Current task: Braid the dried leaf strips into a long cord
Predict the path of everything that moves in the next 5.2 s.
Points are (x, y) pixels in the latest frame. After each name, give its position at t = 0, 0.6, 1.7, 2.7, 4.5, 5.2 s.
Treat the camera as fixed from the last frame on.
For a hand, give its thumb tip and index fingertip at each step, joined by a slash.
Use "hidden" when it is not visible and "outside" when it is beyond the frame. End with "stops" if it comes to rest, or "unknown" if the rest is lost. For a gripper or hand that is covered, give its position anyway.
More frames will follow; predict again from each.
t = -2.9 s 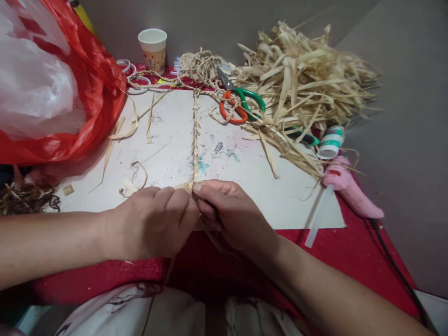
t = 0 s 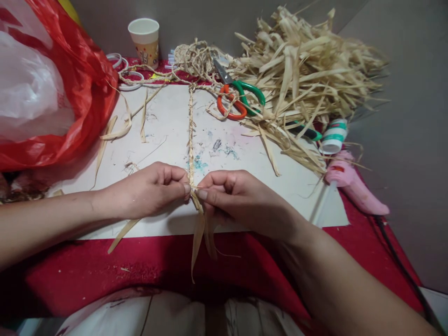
left hand: (196, 191)/(188, 202) (195, 191)/(194, 207) (198, 192)/(191, 207) (179, 195)/(169, 210) unknown
right hand: (195, 193)/(202, 201) (190, 202)/(189, 219) (185, 193)/(200, 211) (187, 198)/(187, 213) (184, 189)/(204, 212) (185, 197)/(187, 209)

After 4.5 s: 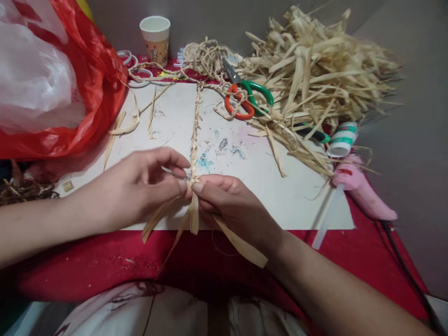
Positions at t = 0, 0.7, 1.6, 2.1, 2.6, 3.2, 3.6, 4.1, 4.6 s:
right hand: (191, 183)/(211, 206) (191, 192)/(193, 203) (201, 195)/(211, 212) (192, 212)/(192, 219) (201, 181)/(199, 193) (190, 186)/(204, 204) (194, 193)/(200, 209) (190, 185)/(211, 206) (192, 186)/(191, 199)

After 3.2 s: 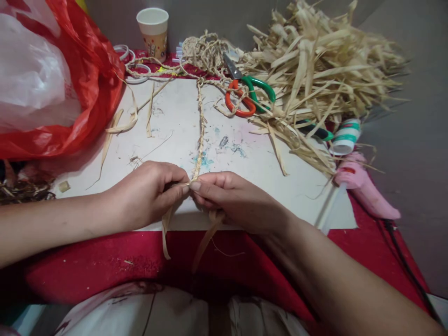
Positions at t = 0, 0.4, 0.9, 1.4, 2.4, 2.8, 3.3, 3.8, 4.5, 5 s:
braided dried leaf cord: (199, 162) (197, 163) (198, 163) (195, 161) (175, 128) (181, 140) (194, 159) (195, 166) (201, 168) (198, 162)
left hand: (193, 190)/(184, 205) (180, 194)/(171, 206) (178, 202)/(175, 211) (181, 211)/(189, 198) (199, 161)/(187, 170) (200, 178)/(186, 183) (207, 195)/(192, 205) (201, 198)/(200, 210) (213, 200)/(189, 216) (202, 203)/(201, 213)
right hand: (190, 186)/(204, 205) (194, 194)/(200, 210) (190, 185)/(211, 207) (192, 186)/(191, 200) (193, 166)/(207, 181) (194, 179)/(204, 195) (200, 196)/(207, 209) (209, 200)/(214, 215) (206, 217)/(201, 217) (240, 163)/(230, 163)

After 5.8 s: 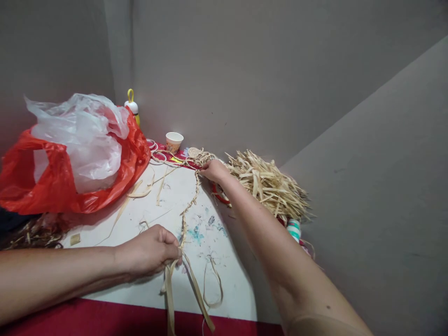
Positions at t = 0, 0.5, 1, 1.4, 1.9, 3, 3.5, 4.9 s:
braided dried leaf cord: (185, 215) (184, 211) (183, 210) (184, 210) (186, 206) (208, 192) (215, 179) (217, 191)
left hand: (184, 255)/(182, 265) (185, 248)/(184, 256) (184, 249)/(182, 258) (186, 252)/(183, 261) (188, 243)/(184, 250) (188, 219)/(182, 225) (200, 194)/(194, 202) (219, 195)/(215, 206)
right hand: (201, 174)/(201, 174) (204, 174)/(201, 173) (205, 173)/(203, 172) (202, 172)/(200, 172) (199, 172)/(199, 172) (281, 136)/(281, 122) (258, 167)/(264, 164) (222, 194)/(224, 194)

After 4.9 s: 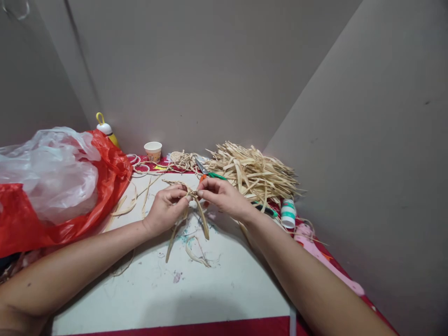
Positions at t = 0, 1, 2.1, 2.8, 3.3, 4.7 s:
left hand: (193, 197)/(191, 208) (188, 189)/(190, 194) (193, 197)/(192, 207) (190, 186)/(191, 191) (190, 184)/(187, 191) (199, 197)/(196, 204)
right hand: (197, 194)/(200, 194) (196, 196)/(193, 198) (200, 198)/(199, 191) (202, 195)/(200, 188) (195, 200)/(190, 199) (203, 190)/(202, 192)

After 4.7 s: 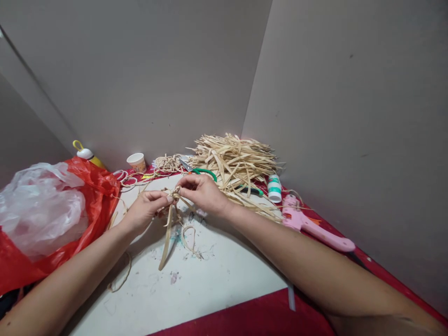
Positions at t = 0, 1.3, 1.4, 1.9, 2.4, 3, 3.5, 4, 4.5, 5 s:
braided dried leaf cord: (173, 195) (171, 181) (172, 181) (179, 178) (172, 150) (167, 198) (168, 193) (170, 203) (170, 204) (171, 200)
left hand: (175, 199)/(174, 206) (163, 190)/(164, 196) (164, 190)/(165, 195) (161, 189)/(162, 192) (159, 190)/(162, 193) (165, 207)/(171, 208) (166, 205)/(170, 208) (172, 210)/(174, 214) (171, 205)/(173, 212) (170, 202)/(171, 209)
right hand: (179, 191)/(178, 193) (192, 176)/(182, 170) (195, 174)/(185, 169) (225, 150)/(216, 149) (239, 95)/(243, 91) (173, 195)/(174, 198) (174, 176)/(172, 178) (166, 206)/(170, 204) (167, 205)/(173, 207) (176, 183)/(175, 190)

